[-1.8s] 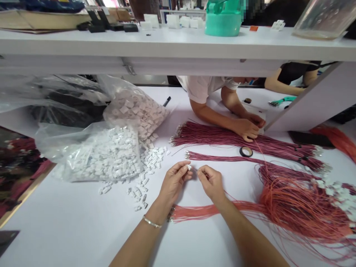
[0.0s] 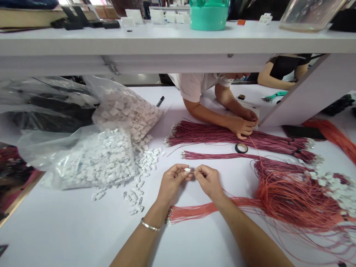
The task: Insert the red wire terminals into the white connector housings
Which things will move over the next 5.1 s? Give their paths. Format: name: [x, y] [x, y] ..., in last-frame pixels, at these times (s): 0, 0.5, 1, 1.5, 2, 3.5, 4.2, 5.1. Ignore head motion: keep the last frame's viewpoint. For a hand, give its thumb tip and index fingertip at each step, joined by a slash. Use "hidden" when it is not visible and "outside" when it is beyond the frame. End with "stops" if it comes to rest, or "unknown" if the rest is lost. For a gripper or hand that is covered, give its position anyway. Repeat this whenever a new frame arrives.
orange-red wire with terminal: [229, 194] [229, 194] [229, 194] [229, 192] [229, 193] [210, 197] [209, 196] [207, 197]
dark red wire with terminal: hidden hidden hidden hidden hidden [228, 158] [230, 164] [228, 165]
right hand: [196, 172]/[195, 178] [197, 172]/[197, 178] [196, 174]/[197, 179] [194, 173]/[193, 179] [193, 172]/[193, 176] [202, 158]/[203, 158] [196, 168]/[193, 172] [202, 174]/[200, 179]

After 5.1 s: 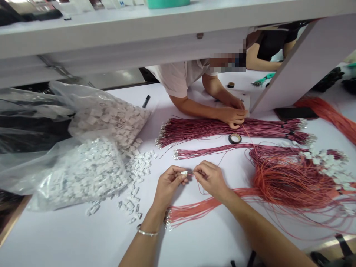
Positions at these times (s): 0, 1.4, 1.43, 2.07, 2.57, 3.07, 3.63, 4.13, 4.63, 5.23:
white connector housing: [184, 173] [188, 177] [187, 176] [188, 177] [187, 175] [186, 175] [216, 174] [339, 169] hidden hidden
dark red wire with terminal: [222, 158] [222, 159] [221, 159] [222, 159] [224, 157] [224, 157] [255, 159] hidden hidden hidden
left hand: [187, 175]/[185, 172] [190, 177]/[188, 178] [190, 177]/[188, 178] [191, 178]/[189, 180] [189, 176]/[187, 177] [190, 176]/[186, 175] [200, 194]/[190, 170] [171, 188]/[172, 184] [160, 207]/[164, 202] [161, 224]/[169, 216]
right hand: [196, 172]/[195, 176] [193, 174]/[193, 179] [193, 174]/[193, 179] [193, 175]/[193, 181] [192, 175]/[191, 179] [190, 174]/[190, 176] [226, 178]/[218, 176] [340, 167]/[342, 178] [249, 187]/[245, 188] [198, 193]/[199, 200]

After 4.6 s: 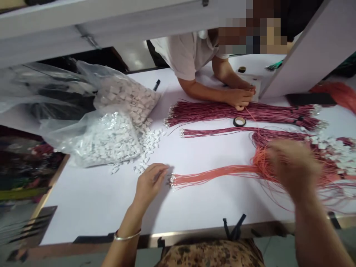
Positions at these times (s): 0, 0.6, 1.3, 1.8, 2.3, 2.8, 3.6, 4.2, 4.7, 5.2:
white connector housing: hidden hidden hidden [156, 144] [186, 147] [187, 147] [189, 149] stops
orange-red wire with terminal: hidden hidden [193, 155] [213, 164] [227, 163] [225, 161] stops
left hand: [166, 172]/[169, 170] [166, 185]/[173, 180] [191, 180]/[193, 171] [157, 144]/[157, 144] [187, 149]/[186, 146] [188, 148]/[190, 147] stops
right hand: [245, 160]/[241, 162] [199, 166]/[200, 172] [197, 157]/[198, 161] [182, 154]/[182, 157] [195, 148]/[194, 149] [196, 146]/[197, 152] stops

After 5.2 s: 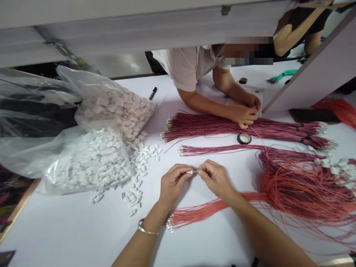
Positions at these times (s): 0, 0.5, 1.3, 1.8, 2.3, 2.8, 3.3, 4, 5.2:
orange-red wire with terminal: [236, 189] [236, 189] [236, 191] [235, 190] [235, 191] [235, 191] [234, 191] [213, 192] [213, 194]
dark red wire with terminal: hidden hidden hidden hidden hidden hidden hidden [233, 152] [241, 159]
right hand: [199, 170]/[200, 176] [198, 171]/[200, 176] [196, 172]/[197, 177] [197, 172]/[197, 177] [198, 172]/[198, 176] [197, 172]/[197, 177] [198, 173]/[197, 177] [206, 157]/[204, 158] [202, 169]/[201, 171]

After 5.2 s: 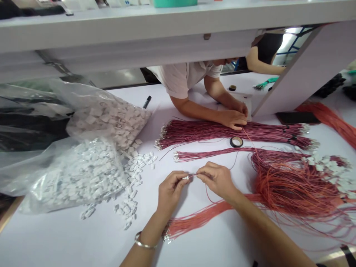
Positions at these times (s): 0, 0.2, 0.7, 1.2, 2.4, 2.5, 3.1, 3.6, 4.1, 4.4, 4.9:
white connector housing: [186, 178] [187, 177] [186, 177] [186, 175] [185, 177] [185, 177] [186, 179] [180, 179] [180, 174] [183, 191] [185, 177]
orange-red wire with terminal: [209, 198] [210, 197] [211, 198] [209, 193] [211, 195] [211, 196] [214, 196] [218, 196] [213, 194] [212, 199] [211, 199]
dark red wire with terminal: [234, 162] [235, 162] [234, 164] [248, 164] [234, 165] [233, 163] [250, 157] [238, 161] [251, 156] [239, 163] [232, 161]
left hand: [187, 179]/[188, 178] [188, 179]/[189, 178] [188, 178]/[188, 176] [186, 178]/[186, 174] [186, 178]/[187, 174] [186, 178]/[186, 174] [186, 182]/[187, 179] [182, 182]/[181, 179] [180, 176]/[180, 174] [186, 191]/[185, 191] [187, 179]/[187, 176]
right hand: [198, 174]/[197, 176] [198, 175]/[198, 177] [196, 179]/[196, 177] [214, 166]/[213, 163] [200, 175]/[197, 176] [196, 175]/[195, 175] [226, 154]/[216, 152] [211, 174]/[212, 176] [228, 160]/[224, 164] [209, 165]/[206, 168] [196, 177]/[194, 177]

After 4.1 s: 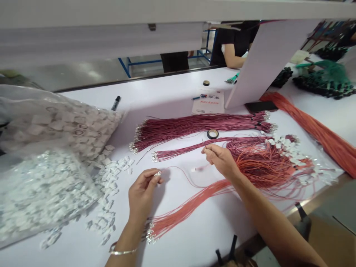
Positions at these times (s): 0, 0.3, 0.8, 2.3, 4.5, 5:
white connector housing: [159, 174] [162, 189] [164, 176] [168, 178] hidden hidden
orange-red wire with terminal: [194, 185] [192, 190] [191, 191] [190, 194] hidden hidden
dark red wire with terminal: [224, 145] [215, 152] [208, 152] stops
left hand: [159, 176]/[159, 173] [164, 189]/[164, 189] [166, 176]/[166, 174] [169, 179]/[169, 177] unknown
right hand: [204, 151]/[201, 156] [188, 159]/[186, 163] [175, 173]/[174, 174] [178, 176]/[180, 182] [175, 182]/[174, 182] [171, 181]/[171, 180]

